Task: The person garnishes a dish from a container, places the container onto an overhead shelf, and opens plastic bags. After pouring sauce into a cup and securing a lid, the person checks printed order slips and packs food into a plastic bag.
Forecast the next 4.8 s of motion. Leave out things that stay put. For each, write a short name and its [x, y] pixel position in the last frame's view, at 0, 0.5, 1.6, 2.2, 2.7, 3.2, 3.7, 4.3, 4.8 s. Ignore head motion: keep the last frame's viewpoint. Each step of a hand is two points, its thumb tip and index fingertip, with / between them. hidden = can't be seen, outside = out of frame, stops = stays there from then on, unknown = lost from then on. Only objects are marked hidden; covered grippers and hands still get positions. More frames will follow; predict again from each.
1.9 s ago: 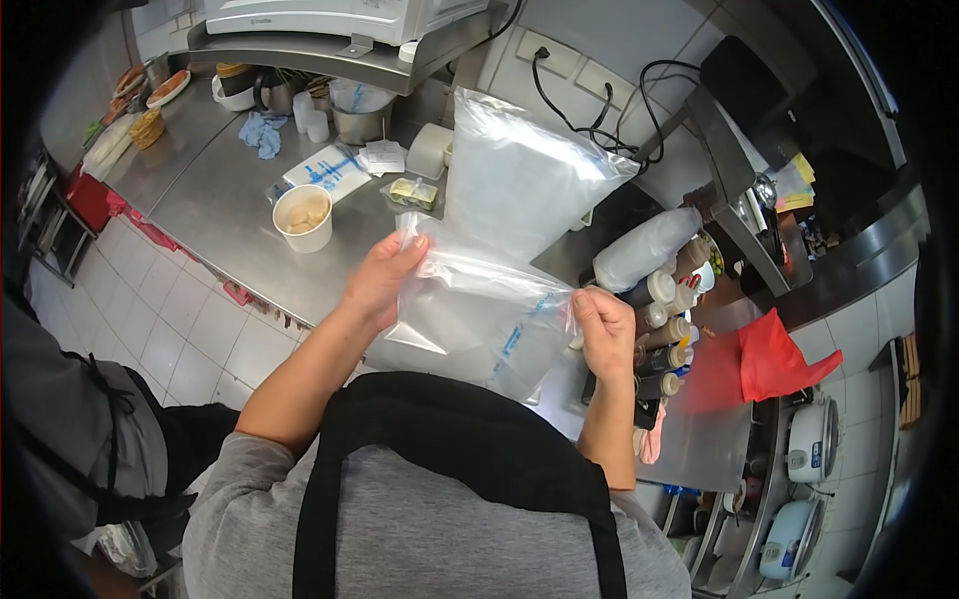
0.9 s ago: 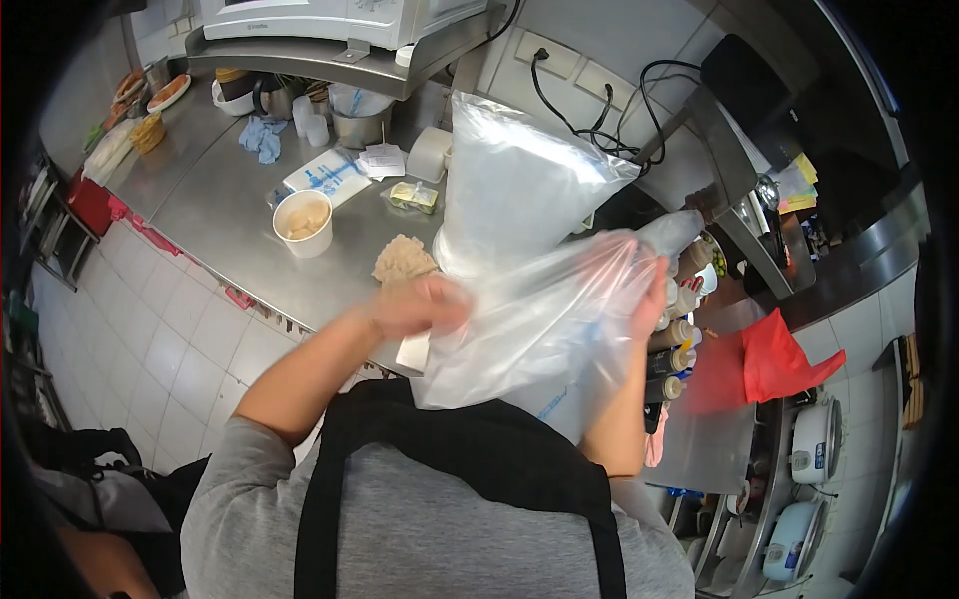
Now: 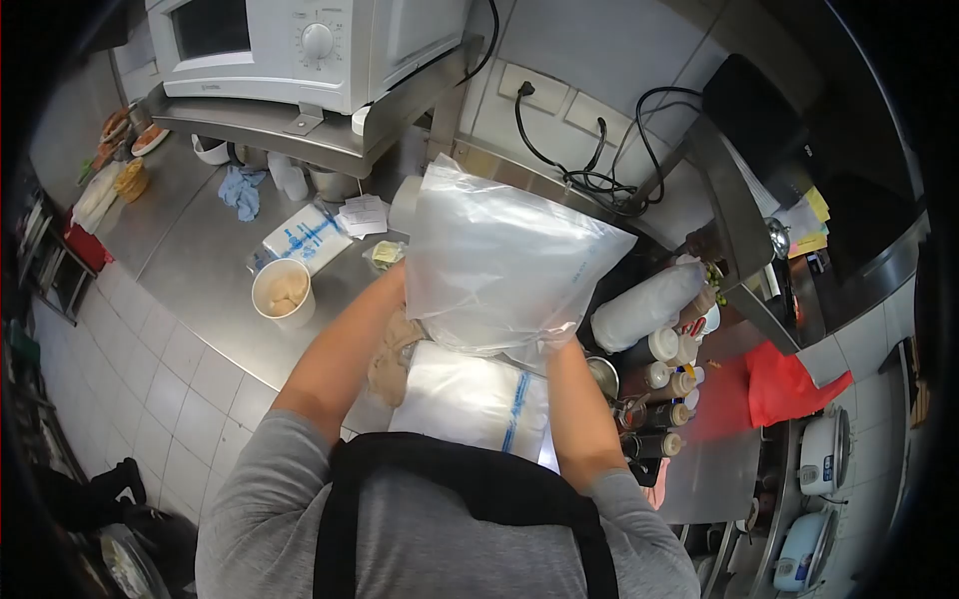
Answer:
clear plastic bag with blue print: [502, 262] [501, 271] [505, 316] [505, 316] [505, 316] [505, 316] [505, 316] hidden hidden
clear plastic bag with blue print: hidden hidden [506, 400] [500, 413] [505, 420] [515, 432] [430, 383] [479, 302] [494, 253]
left hand: [448, 252]/[461, 258] [429, 323]/[436, 315] [424, 435]/[440, 433] [497, 380]/[490, 363] [543, 399]/[546, 374] [476, 383]/[457, 402] [442, 288]/[453, 288] [445, 161]/[447, 174] [436, 266]/[445, 269]
right hand: [538, 281]/[527, 277] [530, 330]/[515, 321] [571, 349]/[570, 345] [577, 379]/[582, 370] [557, 372]/[564, 378] [658, 365]/[646, 383] [513, 398]/[500, 348] [639, 225]/[628, 221] [526, 297]/[518, 296]

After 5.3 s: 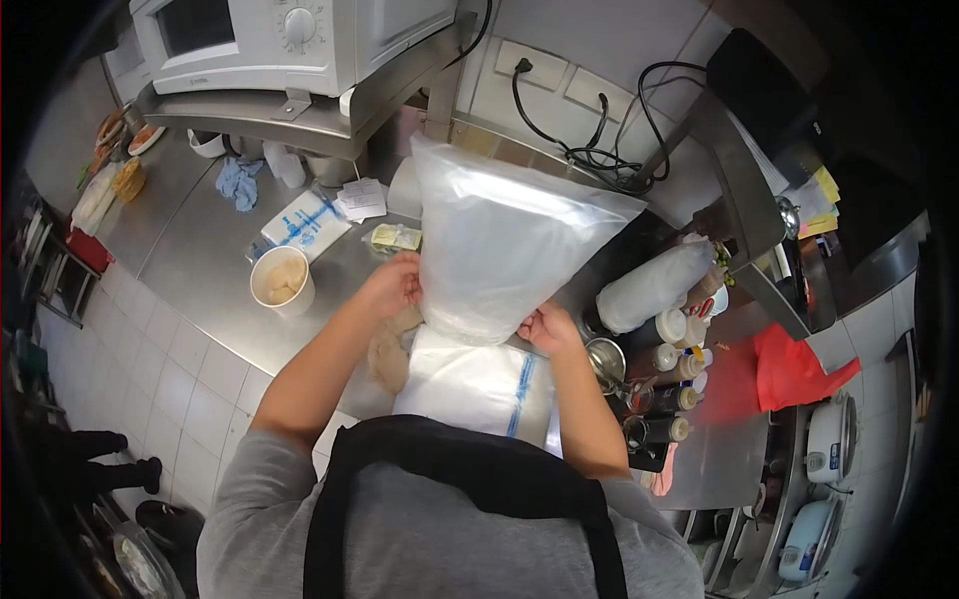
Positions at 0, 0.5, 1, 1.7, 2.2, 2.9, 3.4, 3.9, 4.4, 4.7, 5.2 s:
white paper cup of food: [282, 280] [282, 280] [282, 280] [283, 279] [344, 302] stops
squeeze bottle of brown sauce: [655, 364] [655, 364] [655, 364] [655, 364] [663, 361] [414, 302] [407, 278] [375, 309] [713, 372] [689, 357] [658, 369]
left hand: [424, 264]/[428, 263] [411, 305]/[406, 265] [464, 310]/[447, 244] [253, 261]/[254, 259] [315, 353]/[319, 348] [263, 391]/[264, 381] [240, 391]/[241, 382] [258, 378]/[260, 368] [307, 356]/[308, 344] [317, 355]/[318, 345] [296, 361]/[296, 349]
right hand: [528, 294]/[522, 290] [534, 320]/[540, 304] [483, 316]/[506, 289] [650, 404]/[652, 396] [641, 362]/[674, 354] [416, 327]/[413, 279] [388, 304]/[378, 277] [352, 299]/[369, 259] [681, 366]/[729, 355] [669, 355]/[705, 346] [727, 369]/[735, 360]

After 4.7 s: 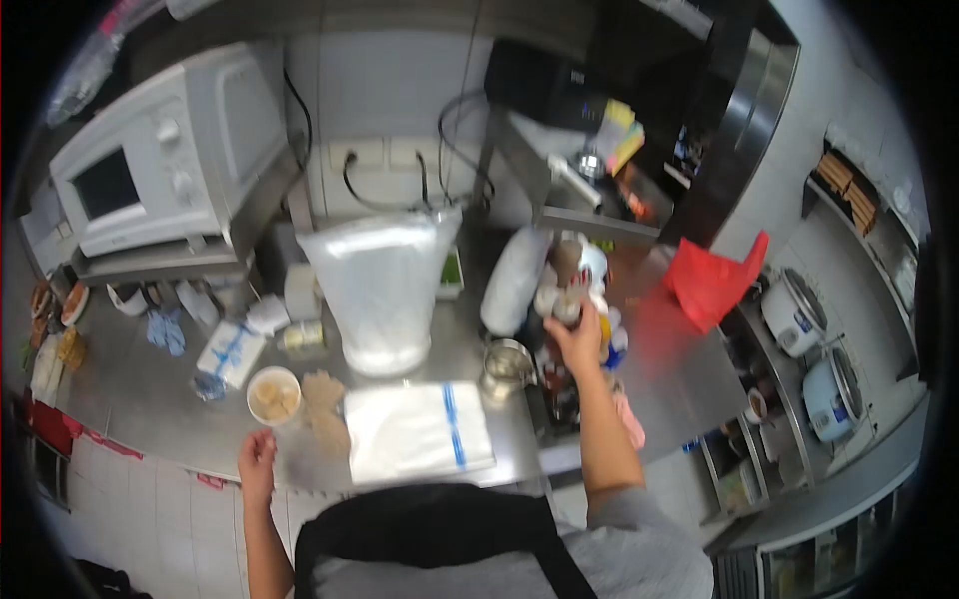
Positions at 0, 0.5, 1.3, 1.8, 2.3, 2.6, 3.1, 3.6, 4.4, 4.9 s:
squeeze bottle of brown sauce: [566, 314] [552, 341] stops
left hand: [270, 441]/[269, 434] [256, 451]/[253, 442] [202, 461]/[197, 454] [132, 426]/[124, 399] unknown
right hand: [549, 323]/[576, 299] [602, 305]/[606, 294] outside unknown

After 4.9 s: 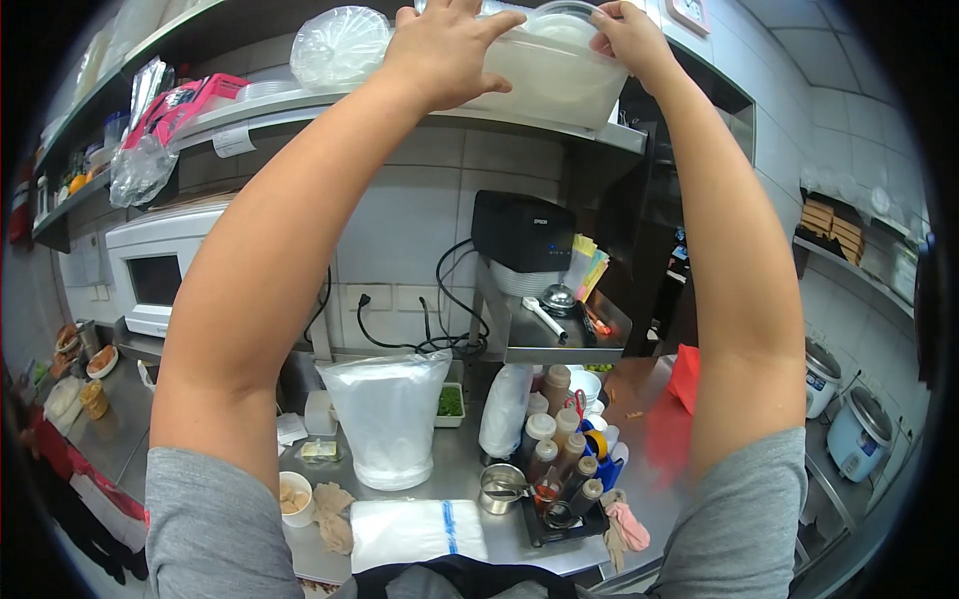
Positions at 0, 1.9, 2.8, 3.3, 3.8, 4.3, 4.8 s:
round clear plastic lid: [566, 21] [406, 230] [283, 492] stops
left hand: [501, 85]/[516, 17] [431, 156]/[445, 109] [303, 505]/[276, 467] [301, 507]/[280, 465] [297, 504]/[274, 457] [262, 460]/[260, 440] [630, 486]/[635, 483]
right hand: [599, 15]/[597, 24] [459, 191]/[458, 173] [287, 471]/[292, 469] [296, 463]/[295, 466] [294, 455]/[303, 446] [618, 412]/[614, 412] [603, 457]/[608, 446]

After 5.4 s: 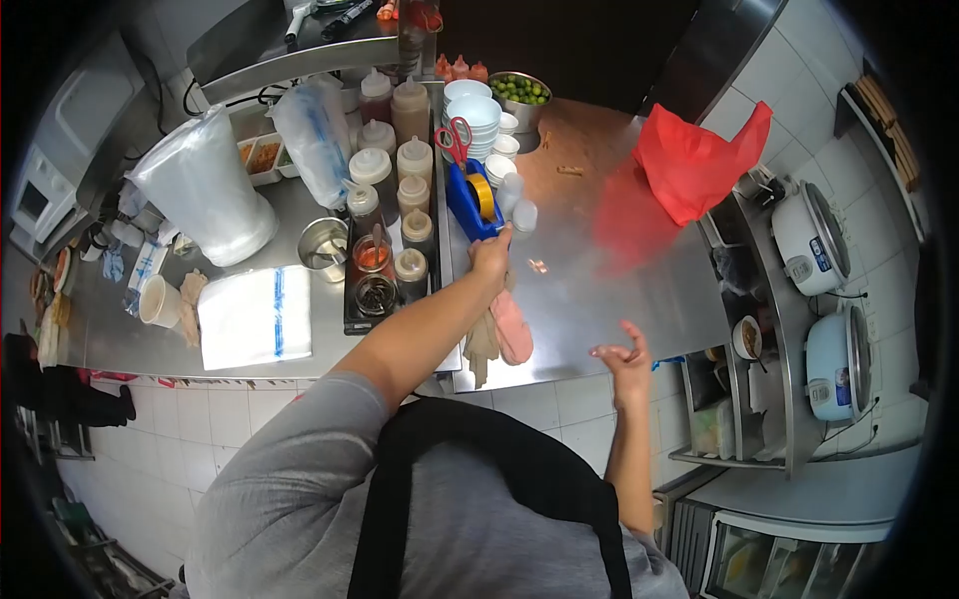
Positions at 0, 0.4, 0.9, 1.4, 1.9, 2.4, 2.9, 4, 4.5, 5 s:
white paper cup of food: [160, 302] [160, 302] [160, 302] [160, 302] [160, 302] [142, 320] [153, 323] [154, 322] [135, 326] [144, 330]
round clear plastic lid: [153, 299] [153, 299] [153, 299] [153, 299] [153, 299] [132, 320] [139, 323] [130, 327] [111, 326] [123, 330]
strip of clear tape: [602, 350] [548, 356] [322, 318] [152, 280] [157, 294] hidden hidden hidden hidden hidden
strip of clear tape: hidden [517, 272] [271, 308] [113, 342] [109, 336] hidden hidden hidden hidden hidden
left hand: [509, 226]/[506, 237] [498, 244]/[478, 242] [333, 215]/[311, 215] [120, 328]/[105, 338] [128, 338]/[113, 338] [118, 329]/[133, 323] [126, 316]/[127, 313] [124, 352]/[143, 349] [118, 331]/[118, 326] [126, 333]/[132, 329]
right hand: [598, 350]/[618, 323] [548, 363]/[562, 346] [494, 323]/[498, 319] [162, 269]/[165, 261] [156, 294]/[160, 283] [129, 311]/[137, 300] [138, 297]/[149, 298] [140, 303]/[144, 308] [128, 314]/[141, 310] [128, 324]/[126, 288]

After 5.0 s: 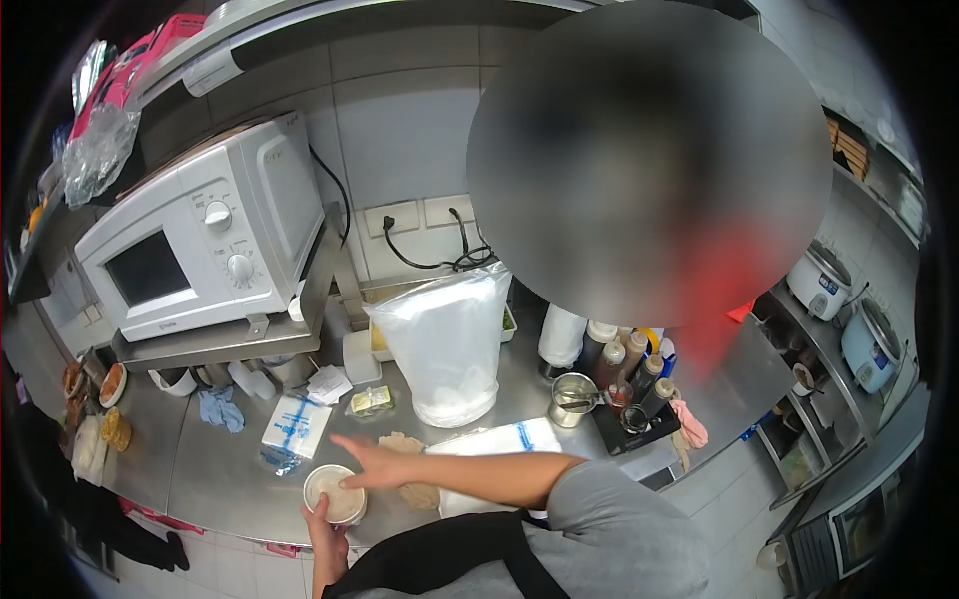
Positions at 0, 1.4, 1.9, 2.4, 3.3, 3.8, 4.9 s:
printed order slip: hidden [563, 78] [386, 360] [200, 175] [260, 45] stops
printed order slip: hidden hidden [283, 364] [176, 372] [188, 440] [257, 572] outside
curled white paper slip: hidden hidden hidden [120, 410] [127, 439] outside outside
left hand: [322, 496]/[314, 492] [353, 457]/[321, 421] [230, 416]/[302, 284] [154, 396]/[158, 368] [169, 455]/[177, 438] outside outside
right hand: [343, 485]/[332, 443] [573, 68]/[573, 52] [402, 332]/[357, 361] [242, 143]/[201, 160] [167, 419]/[161, 376] [279, 586]/[244, 565] outside

